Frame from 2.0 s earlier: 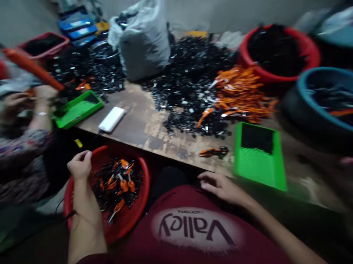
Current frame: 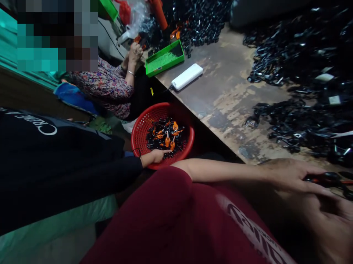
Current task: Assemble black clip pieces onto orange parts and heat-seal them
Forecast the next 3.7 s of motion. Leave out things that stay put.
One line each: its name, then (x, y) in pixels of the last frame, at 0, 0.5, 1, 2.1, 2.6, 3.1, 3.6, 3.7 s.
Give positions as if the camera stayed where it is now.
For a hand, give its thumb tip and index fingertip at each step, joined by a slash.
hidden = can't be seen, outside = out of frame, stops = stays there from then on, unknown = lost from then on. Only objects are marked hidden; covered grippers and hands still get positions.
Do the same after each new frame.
orange and black toy car assembly: (328, 180) (322, 179) hidden (315, 179) (334, 182) (332, 195) (346, 197) (346, 196)
left hand: (334, 197)/(331, 194) (323, 191)/(332, 200) unknown

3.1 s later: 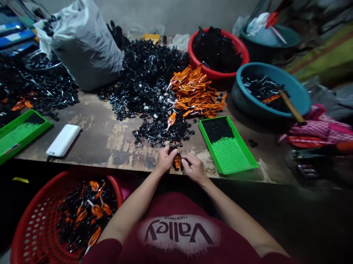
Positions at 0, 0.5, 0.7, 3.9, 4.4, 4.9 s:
orange and black toy car assembly: (176, 159) (177, 156) (176, 156) hidden hidden (177, 152)
orange and black toy car with wheels: hidden hidden hidden (105, 201) (104, 203) (91, 207)
left hand: (178, 149)/(177, 149) (176, 146)/(173, 148) (176, 145)/(173, 148) (110, 204)/(104, 198) (109, 203)/(103, 199) (96, 206)/(92, 202)

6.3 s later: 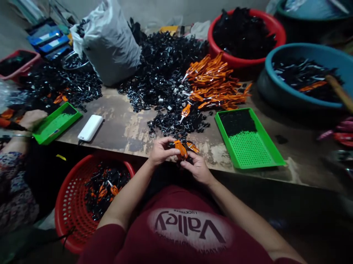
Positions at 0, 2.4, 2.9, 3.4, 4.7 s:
orange and black toy car with wheels: (180, 150) hidden (183, 142) (180, 145) (106, 150)

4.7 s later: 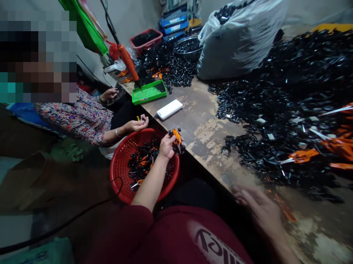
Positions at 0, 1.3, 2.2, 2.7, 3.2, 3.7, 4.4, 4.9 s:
orange and black toy car with wheels: (178, 140) (178, 140) (198, 143) (202, 146) (240, 168) (272, 200) (276, 200) (275, 198)
left hand: (178, 134)/(176, 132) (179, 135)/(177, 133) (199, 139)/(196, 136) (203, 142)/(200, 138) (243, 165)/(238, 157) (281, 205)/(273, 187) (280, 204)/(274, 186) (281, 205)/(275, 176)
right hand: (240, 189)/(237, 186) (239, 192)/(237, 186) (235, 192)/(235, 187) (240, 192)/(237, 189) (250, 196)/(245, 191) (261, 211)/(267, 212) (272, 216)/(269, 210) (272, 215)/(267, 208)

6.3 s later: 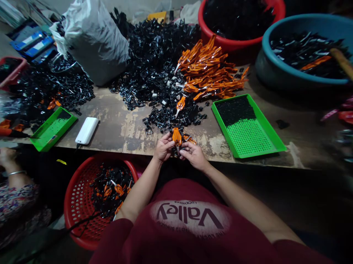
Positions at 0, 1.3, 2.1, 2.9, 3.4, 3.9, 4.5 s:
orange and black toy car assembly: (189, 139) (189, 139) (189, 139) (189, 139) (190, 129) (193, 136) (174, 145)
orange and black toy car with wheels: (176, 139) (98, 193) hidden hidden hidden hidden hidden
left hand: (176, 142)/(174, 130) (102, 193)/(96, 188) (161, 126)/(157, 114) (149, 122)/(149, 119) (187, 134)/(185, 132) (192, 140)/(194, 133) (181, 138)/(175, 136)
right hand: (179, 151)/(180, 148) (172, 154)/(174, 149) (192, 147)/(186, 143) (275, 110)/(276, 105) (261, 102)/(263, 94) (205, 132)/(201, 130) (210, 136)/(207, 137)

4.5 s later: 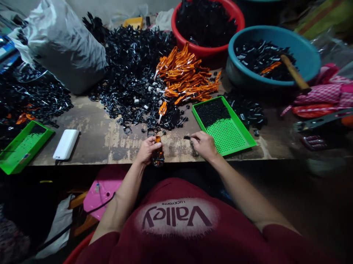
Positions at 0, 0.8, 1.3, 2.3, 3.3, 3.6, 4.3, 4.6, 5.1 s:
orange and black toy car assembly: (158, 150) (157, 152) (161, 151) (163, 153) (164, 152) (164, 153) (163, 152) (172, 133) (168, 141)
small black clip piece: (187, 138) (165, 140) (163, 143) (164, 147) (165, 146) (166, 147) (173, 142) (183, 134) (183, 134)
left hand: (163, 144)/(158, 142) (162, 149)/(159, 146) (165, 157)/(165, 149) (168, 158)/(167, 152) (170, 157)/(170, 152) (172, 157)/(171, 154) (169, 152)/(168, 146) (176, 136)/(173, 134) (168, 107)/(164, 105)
right hand: (192, 137)/(189, 138) (167, 139)/(163, 139) (163, 146)/(161, 141) (166, 147)/(164, 146) (167, 146)/(165, 145) (168, 146)/(164, 146) (174, 142)/(175, 140) (185, 134)/(183, 134) (186, 135)/(183, 135)

